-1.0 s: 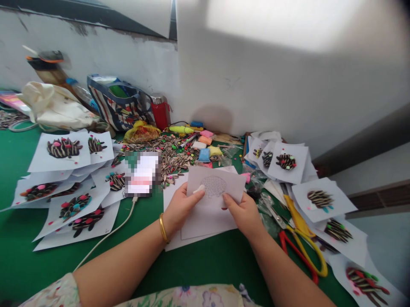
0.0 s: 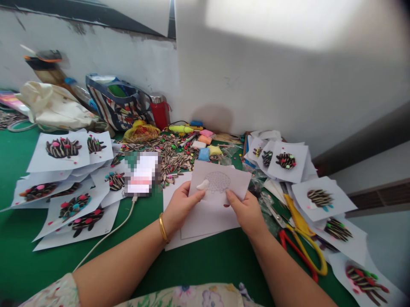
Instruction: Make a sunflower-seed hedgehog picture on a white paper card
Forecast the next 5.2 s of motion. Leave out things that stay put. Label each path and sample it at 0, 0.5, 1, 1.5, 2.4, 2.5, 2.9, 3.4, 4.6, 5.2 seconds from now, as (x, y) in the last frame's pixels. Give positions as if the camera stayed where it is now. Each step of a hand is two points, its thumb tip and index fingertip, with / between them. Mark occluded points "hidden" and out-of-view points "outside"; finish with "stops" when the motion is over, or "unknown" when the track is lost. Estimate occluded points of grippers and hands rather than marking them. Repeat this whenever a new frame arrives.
left hand: (206, 191)/(206, 185) (204, 192)/(194, 175) (202, 189)/(201, 186) (203, 190)/(203, 186) (203, 191)/(206, 182) (204, 191)/(206, 183) (203, 191)/(206, 182) (202, 191)/(202, 182) (200, 188)/(201, 186) (201, 189)/(202, 186)

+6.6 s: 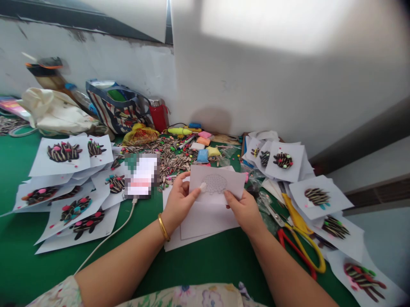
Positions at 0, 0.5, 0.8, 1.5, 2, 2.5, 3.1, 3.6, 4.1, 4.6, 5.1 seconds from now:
left hand: (201, 189)/(192, 174) (202, 189)/(191, 173) (200, 187)/(192, 173) (199, 185)/(191, 174) (198, 185)/(191, 174) (201, 188)/(193, 175) (203, 191)/(193, 175) (203, 193)/(204, 186) (202, 193)/(204, 184) (200, 192)/(202, 185) (203, 193)/(194, 175)

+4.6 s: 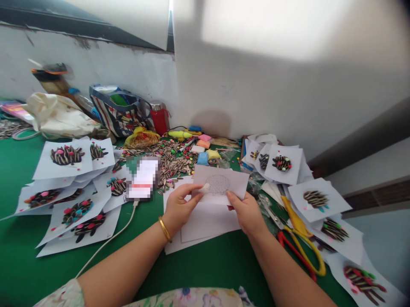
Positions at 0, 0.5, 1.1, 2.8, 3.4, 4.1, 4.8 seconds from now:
white paper card with hedgehog outline: (220, 185) (218, 187) (219, 187) (225, 220) (220, 232) (208, 227) (201, 216)
left hand: (201, 194)/(202, 187) (203, 196)/(194, 178) (197, 190)/(187, 170) (193, 197)/(192, 188) (194, 230)/(200, 206) (198, 238)/(204, 195) (205, 223)/(206, 192)

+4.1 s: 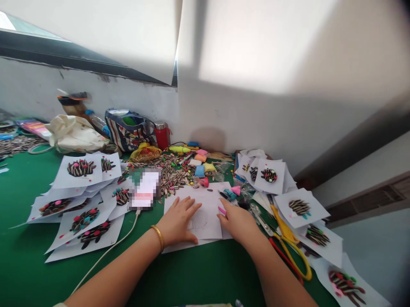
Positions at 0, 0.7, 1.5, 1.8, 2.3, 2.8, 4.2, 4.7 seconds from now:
white paper card with hedgehog outline: (202, 221) (198, 212) stops
small plastic bag of black clay: (243, 201) (243, 201) (243, 201) (243, 201) (243, 201) (244, 201) (206, 210) (206, 213)
left hand: (196, 244)/(201, 204) (202, 230)/(203, 201) (190, 204)/(195, 196) (190, 204)/(195, 198) (191, 205)/(196, 199) (191, 205)/(197, 200) (198, 209)/(202, 206) (199, 209)/(203, 207)
right hand: (221, 213)/(221, 199) (240, 201)/(239, 192) (236, 196)/(233, 196) (222, 197)/(221, 199) (220, 196)/(217, 195) (245, 195)/(251, 202) (205, 215)/(202, 202) (204, 218)/(202, 203)

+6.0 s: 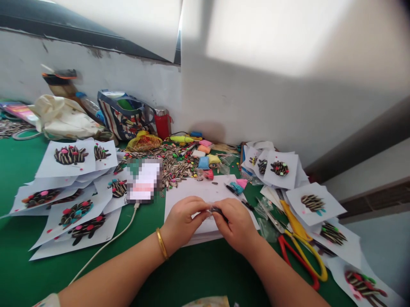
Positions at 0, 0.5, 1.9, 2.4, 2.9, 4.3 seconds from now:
small plastic bag of black clay: (216, 211) (216, 212) (217, 211) (216, 211) (216, 211) (226, 205)
left hand: (209, 212)/(213, 209) (208, 212)/(212, 211) (207, 213)/(214, 211) (208, 212)/(208, 213) (209, 212)/(208, 211) (198, 195)/(196, 198)
right hand: (215, 214)/(211, 210) (215, 215)/(211, 212) (215, 214)/(215, 219) (215, 214)/(216, 218) (216, 213)/(216, 219) (226, 199)/(224, 206)

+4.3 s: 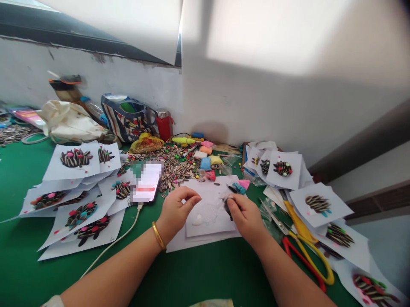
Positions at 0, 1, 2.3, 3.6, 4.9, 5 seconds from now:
left hand: (200, 196)/(198, 200) (198, 206)/(203, 198) (196, 207)/(199, 202) (197, 207)/(199, 206) (196, 214)/(199, 216) (197, 214)/(200, 217)
right hand: (229, 201)/(226, 207) (227, 194)/(224, 203) (229, 193)/(225, 199) stops

